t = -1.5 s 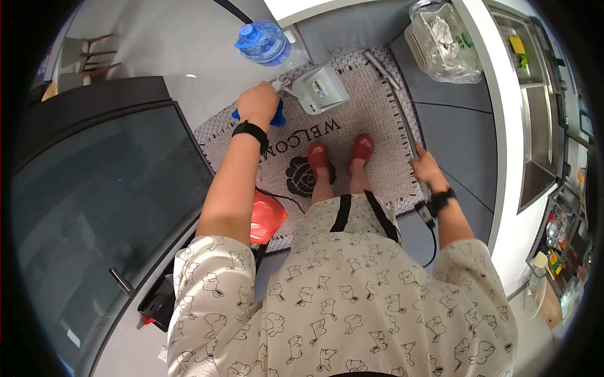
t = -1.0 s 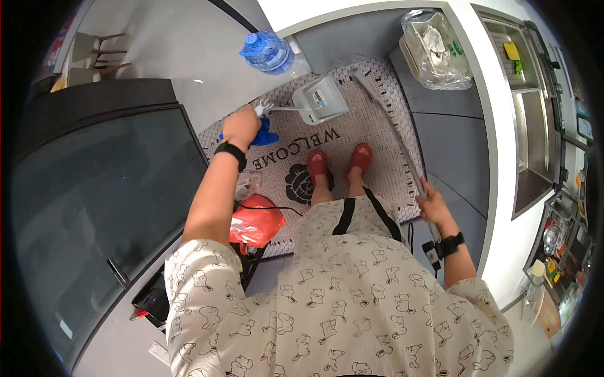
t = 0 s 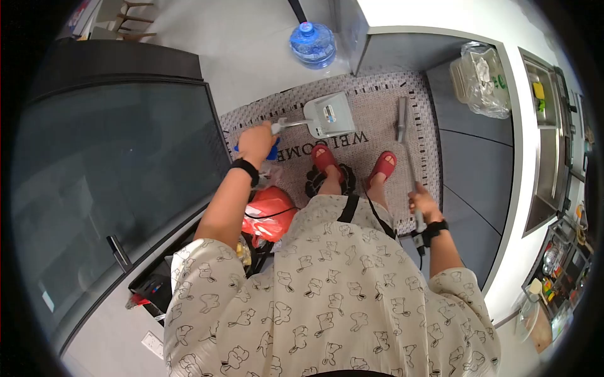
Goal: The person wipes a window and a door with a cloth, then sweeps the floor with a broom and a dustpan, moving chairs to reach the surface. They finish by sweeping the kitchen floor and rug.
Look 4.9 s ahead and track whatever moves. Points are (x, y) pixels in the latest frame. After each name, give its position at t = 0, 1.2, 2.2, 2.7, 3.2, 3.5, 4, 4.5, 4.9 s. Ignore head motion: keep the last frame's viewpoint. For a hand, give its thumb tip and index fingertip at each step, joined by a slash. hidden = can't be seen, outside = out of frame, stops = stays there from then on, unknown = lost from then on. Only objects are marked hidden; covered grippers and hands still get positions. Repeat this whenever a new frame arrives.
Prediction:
gray long-handled dustpan: (327, 115) (285, 112) (277, 113) (311, 109) (292, 119) (286, 120) (298, 120) (300, 121) (301, 124)
gray broom: (411, 160) (354, 135) (395, 142) (433, 184) (406, 148) (335, 154) (357, 161) (369, 117) (331, 136)
blue cloth: (270, 151) (252, 147) (220, 144) (245, 144) (244, 159) (240, 149) (244, 145) (244, 164) (252, 173)
left hand: (277, 136)/(268, 129) (245, 127)/(238, 127) (212, 129)/(204, 128) (235, 131)/(228, 126) (244, 146)/(236, 141) (240, 138)/(235, 136) (244, 136)/(239, 132) (242, 152)/(234, 150) (245, 166)/(235, 164)
right hand: (410, 197)/(415, 184) (377, 162)/(377, 146) (421, 212)/(424, 188) (437, 221)/(437, 212) (418, 198)/(420, 184) (384, 217)/(384, 198) (379, 202)/(378, 187) (385, 163)/(385, 148) (372, 187)/(369, 173)

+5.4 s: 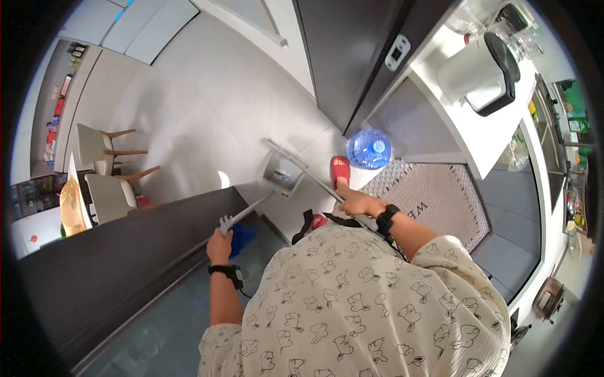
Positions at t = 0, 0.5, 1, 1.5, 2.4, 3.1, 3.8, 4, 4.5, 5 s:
gray long-handled dustpan: (282, 174) (247, 185) (206, 206) (262, 154) (262, 174) (344, 144) (323, 252) (321, 275) (312, 275) (325, 256)
gray broom: (316, 180) (293, 194) (257, 205) (322, 107) (358, 185) (350, 180) (396, 264) (371, 290) (333, 280) (404, 276)
blue cloth: (241, 238) (227, 248) (201, 259) (228, 225) (229, 235) (274, 204) (245, 265) (244, 279) (230, 275) (240, 259)
left hand: (230, 231)/(222, 234) (213, 241)/(208, 245) (189, 254)/(186, 260) (215, 221)/(207, 228) (227, 230)/(218, 227) (273, 193)/(251, 180) (246, 261)/(241, 248) (248, 275)/(243, 263) (238, 266)/(232, 254) (246, 254)/(232, 238)
right hand: (340, 204)/(335, 193) (322, 217)/(319, 213) (303, 231)/(286, 211) (349, 148)/(346, 131) (391, 239)/(390, 223) (376, 220)/(369, 222) (361, 288)/(371, 280) (343, 322)/(346, 314) (312, 299)/(315, 293) (382, 298)/(386, 289)

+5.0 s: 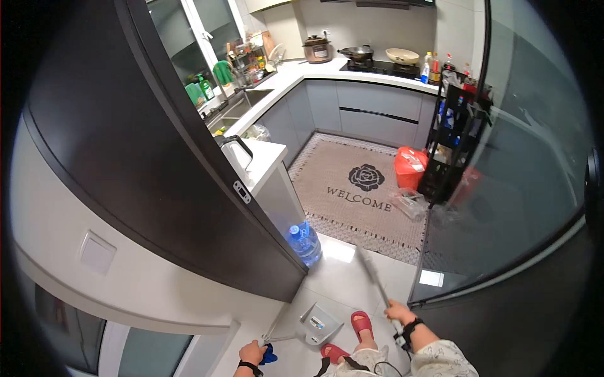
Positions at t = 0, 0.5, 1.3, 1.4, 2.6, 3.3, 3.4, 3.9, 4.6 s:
gray long-handled dustpan: (318, 324) (309, 286) (306, 272) (309, 273) (292, 342) (286, 349) (284, 348) (268, 344) outside
gray broom: (380, 287) (344, 276) (335, 248) (336, 246) (357, 310) (314, 342) (320, 331) (305, 341) outside
blue cloth: (268, 355) (275, 325) (283, 317) (288, 319) outside outside outside outside outside
left hand: (267, 348)/(256, 346) (273, 319)/(264, 320) (279, 312)/(271, 315) (283, 314)/(275, 317) outside outside outside (244, 376)/outside outside
right hand: (385, 312)/(386, 306) (374, 295)/(370, 292) (368, 262)/(363, 258) (364, 265)/(361, 259) (388, 332)/(383, 320) (342, 350)/(340, 345) (343, 343)/(342, 335) (325, 349)/(320, 341) outside

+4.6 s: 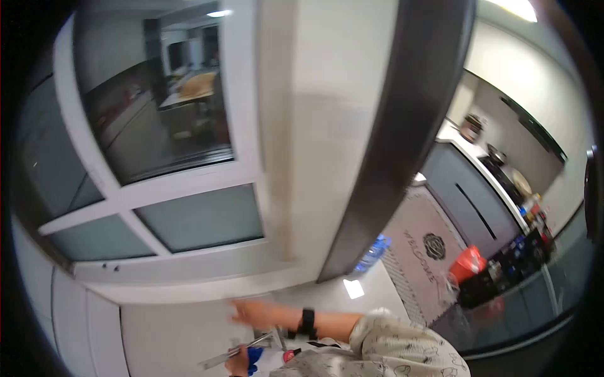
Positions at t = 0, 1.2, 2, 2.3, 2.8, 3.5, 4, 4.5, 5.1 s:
gray long-handled dustpan: (264, 339) hidden (326, 340) (266, 373) (271, 348) (268, 358) (259, 354) (246, 327) (255, 341)
gray broom: (236, 352) hidden (308, 368) outside (282, 367) (288, 321) (291, 280) (273, 259) (284, 296)
blue cloth: (254, 358) hidden outside outside (296, 376) outside outside (264, 368) outside
left hand: (253, 347)/(248, 350) (409, 157)/(394, 148) (284, 348)/(281, 347) outside (285, 370)/(288, 375) outside outside (259, 368)/(254, 370) outside
right hand: (239, 324)/(229, 306) (377, 145)/(386, 123) (314, 214)/(315, 189) (266, 366)/(271, 360) (273, 360)/(279, 360) (296, 317)/(294, 315) (306, 286)/(307, 285) (297, 271)/(295, 264) (314, 302)/(311, 292)

